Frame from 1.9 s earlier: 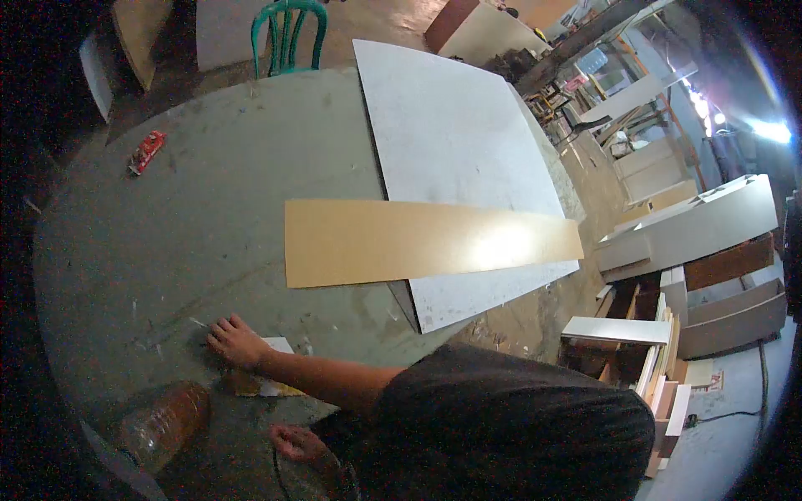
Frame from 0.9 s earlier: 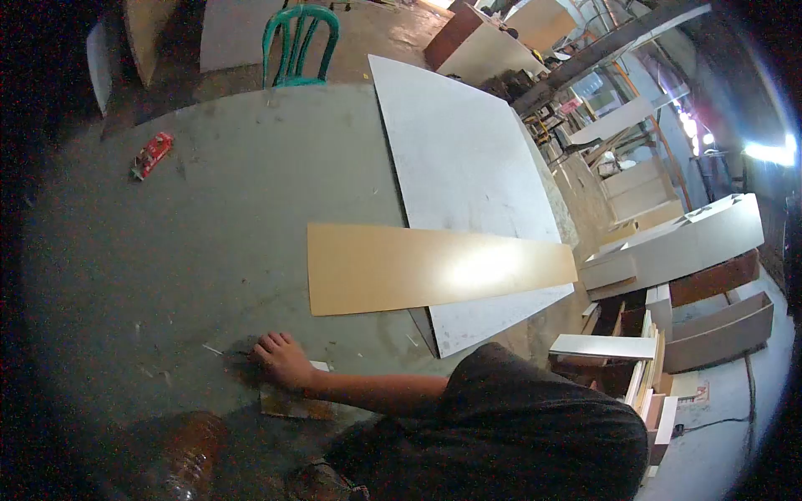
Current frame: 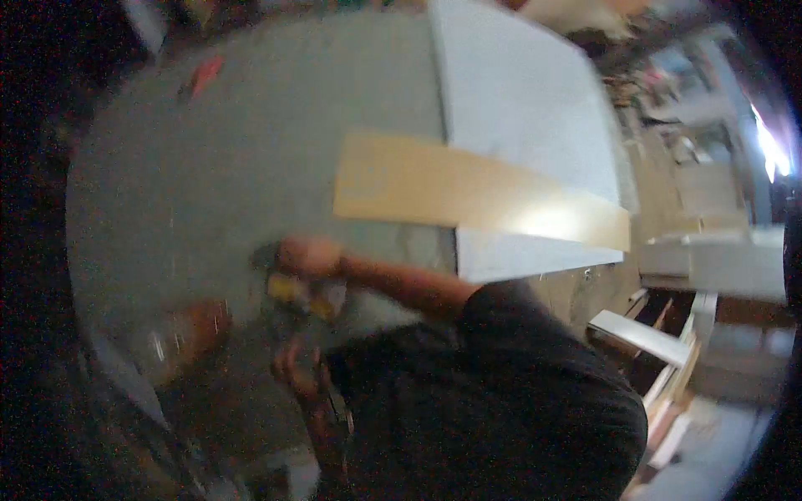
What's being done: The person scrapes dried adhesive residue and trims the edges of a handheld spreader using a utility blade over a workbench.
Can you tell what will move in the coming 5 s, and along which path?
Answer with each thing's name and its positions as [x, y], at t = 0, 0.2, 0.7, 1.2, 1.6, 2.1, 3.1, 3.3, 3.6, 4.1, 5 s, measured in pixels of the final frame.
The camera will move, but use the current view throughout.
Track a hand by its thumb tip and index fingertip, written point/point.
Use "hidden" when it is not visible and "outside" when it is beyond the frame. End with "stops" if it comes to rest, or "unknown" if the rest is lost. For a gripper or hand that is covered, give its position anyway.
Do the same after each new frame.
small dark utility blade: hidden hidden [281, 234] hidden hidden hidden [296, 226] [312, 278] [320, 264] [328, 292] [321, 299]
left hand: [322, 348]/[297, 333] [330, 325]/[308, 309] [309, 310]/[300, 303] [305, 308]/[300, 302] [305, 319]/[304, 309] [299, 304]/[301, 305] [276, 273]/[260, 254] [269, 274]/[256, 253] [294, 274]/[277, 262] [293, 293]/[287, 299] [321, 269]/[323, 209]
right hand: [287, 272]/[275, 262] [298, 252]/[291, 244] [294, 237]/[294, 230] [277, 262]/[268, 240] [282, 264]/[276, 237] [281, 261]/[273, 232] [303, 234]/[306, 231] [320, 279]/[328, 279] [326, 267]/[333, 267] [333, 295]/[341, 294] [328, 301]/[330, 299]

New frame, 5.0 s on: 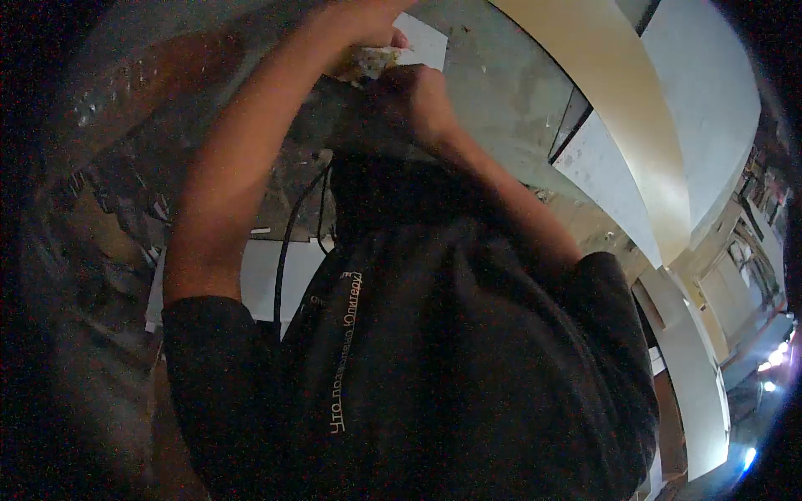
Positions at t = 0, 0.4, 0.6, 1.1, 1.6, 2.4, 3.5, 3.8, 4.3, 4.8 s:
white glue-stained spreader: [395, 53] [391, 56] [387, 54] [404, 54] [417, 51] [382, 52] [409, 89] [402, 85] stops
small dark utility blade: [370, 83] [354, 79] [337, 74] [349, 68] hidden hidden [420, 58] [407, 58] stops
left hand: [394, 44]/outside [392, 40]/outside [389, 36]/outside [397, 32]/outside [408, 6]/outside [337, 79]/[324, 71] [350, 97]/[351, 97] [342, 80]/[344, 84] [335, 73]/[335, 71] [362, 107]/[355, 90]
right hand: [379, 90]/[381, 89] [359, 86]/[369, 90] [341, 84]/[352, 90] [353, 80]/[360, 83] [351, 77]/[361, 83] [367, 75]/[367, 86] [421, 72]/[430, 84] [406, 76]/[419, 81] stops

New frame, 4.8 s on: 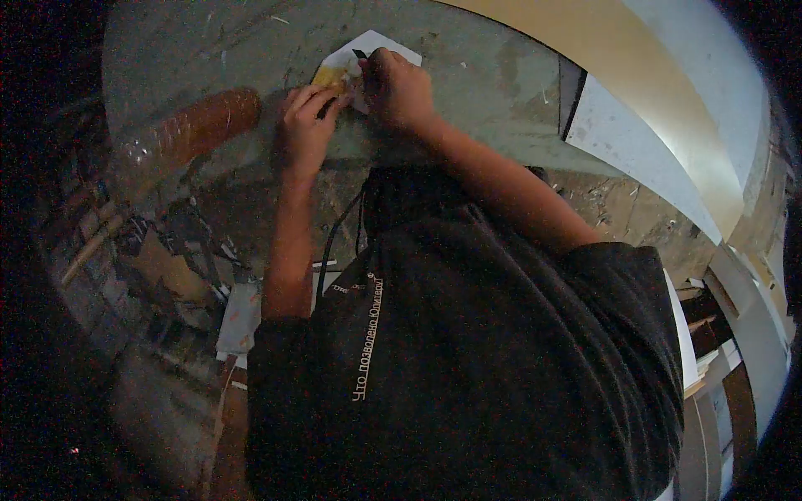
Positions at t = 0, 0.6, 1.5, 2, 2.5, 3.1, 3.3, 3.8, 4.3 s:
left hand: [341, 100]/[333, 89] [328, 98]/[331, 94] [302, 92]/[300, 99] [336, 103]/[332, 95] [336, 107]/[337, 94] [307, 97]/[297, 84] [338, 98]/[330, 84] [329, 106]/[331, 90] [324, 90]/[324, 81]
right hand: [362, 68]/[376, 67] [362, 72]/[377, 67] [356, 77]/[368, 71] [356, 74]/[372, 73] [364, 67]/[379, 65] [354, 83]/[362, 70] [366, 89]/[364, 65] [356, 78]/[366, 69] [362, 89]/[358, 66]

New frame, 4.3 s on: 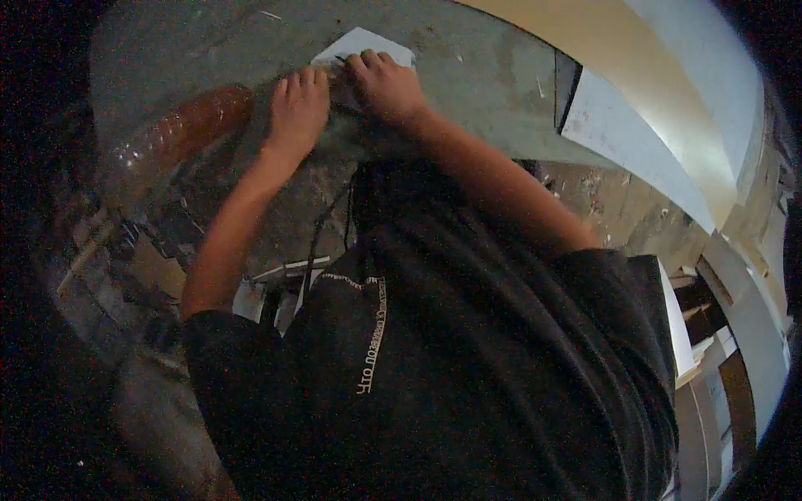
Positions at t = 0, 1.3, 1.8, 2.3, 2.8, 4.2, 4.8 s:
white glue-stained spreader: [347, 60] [343, 70] [383, 94] [388, 90] [391, 89] [389, 105] [395, 100]
small dark utility blade: [340, 59] [349, 50] [379, 55] [379, 93] [379, 128] hidden hidden
left hand: [317, 87]/[317, 77] [297, 79]/[299, 72] [344, 103]/[329, 87] [373, 87]/[385, 28] [389, 96]/[415, 47] [448, 87]/[486, 76] [438, 76]/[468, 59]
right hand: [357, 85]/[352, 62] [353, 65]/[365, 61] [387, 56]/[401, 53] [402, 128]/[405, 124] [396, 126]/[406, 125] [381, 142]/[383, 131] [386, 141]/[385, 124]

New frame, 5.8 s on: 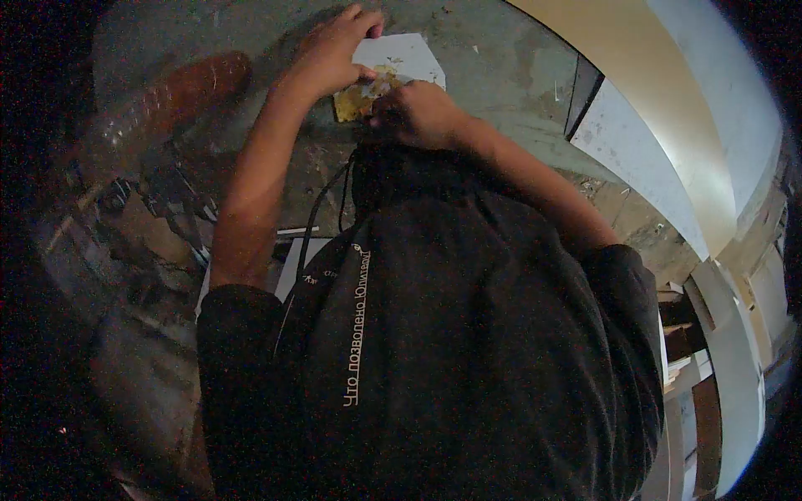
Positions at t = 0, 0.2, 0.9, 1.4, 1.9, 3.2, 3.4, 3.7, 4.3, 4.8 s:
white glue-stained spreader: [390, 73] [389, 72] [383, 73] [360, 82] [356, 79] [364, 79] [373, 80] [379, 79] [371, 79] [366, 82]
small dark utility blade: [366, 120] [367, 123] [367, 116] [348, 55] [358, 45] [369, 42] [394, 31] [394, 28] [374, 40] [367, 44]
left hand: [368, 63]/[375, 25] [366, 65]/[372, 36] [365, 121]/[365, 108] [346, 116]/[350, 115] [344, 107]/[341, 110] [302, 112]/[311, 116] [314, 114]/[311, 113] [360, 109]/[340, 100] [344, 107]/[349, 100] [342, 101]/[348, 94]
right hand: [388, 126]/[386, 115] [387, 122]/[387, 114] [380, 118]/[383, 115] [358, 67]/[370, 72] [359, 52]/[372, 55] [370, 49]/[379, 56] [393, 37]/[395, 49] [397, 29]/[398, 42] [378, 42]/[392, 46] [369, 48]/[383, 50]

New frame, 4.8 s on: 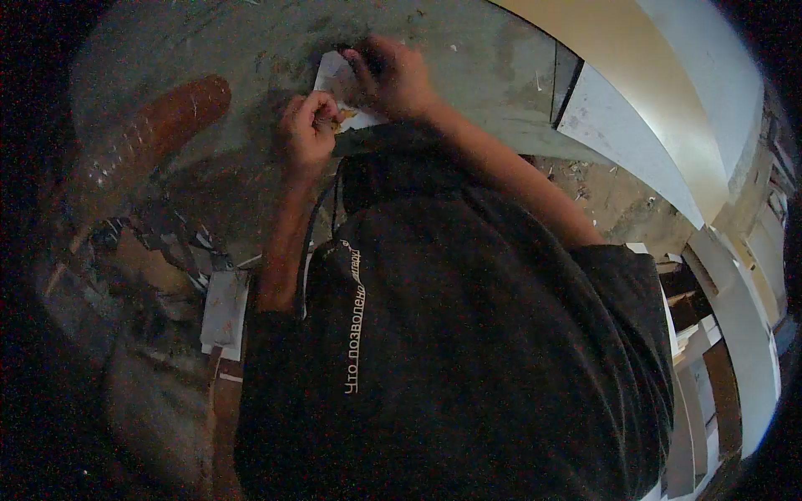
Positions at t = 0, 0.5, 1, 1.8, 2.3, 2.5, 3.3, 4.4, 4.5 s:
white glue-stained spreader: [347, 91] [343, 92] [344, 83] [343, 83] stops
small dark utility blade: [345, 53] [339, 49] [339, 51] [338, 49] [336, 51] [333, 50] [328, 51] [334, 50] [336, 49]
left hand: [325, 112]/[330, 105] [318, 97]/[319, 100] [315, 107]/[325, 95] [338, 118]/[337, 112] [317, 123]/[324, 117] [324, 119]/[334, 117] [331, 108]/[339, 105] [312, 113]/[324, 101] [310, 112]/[323, 100]

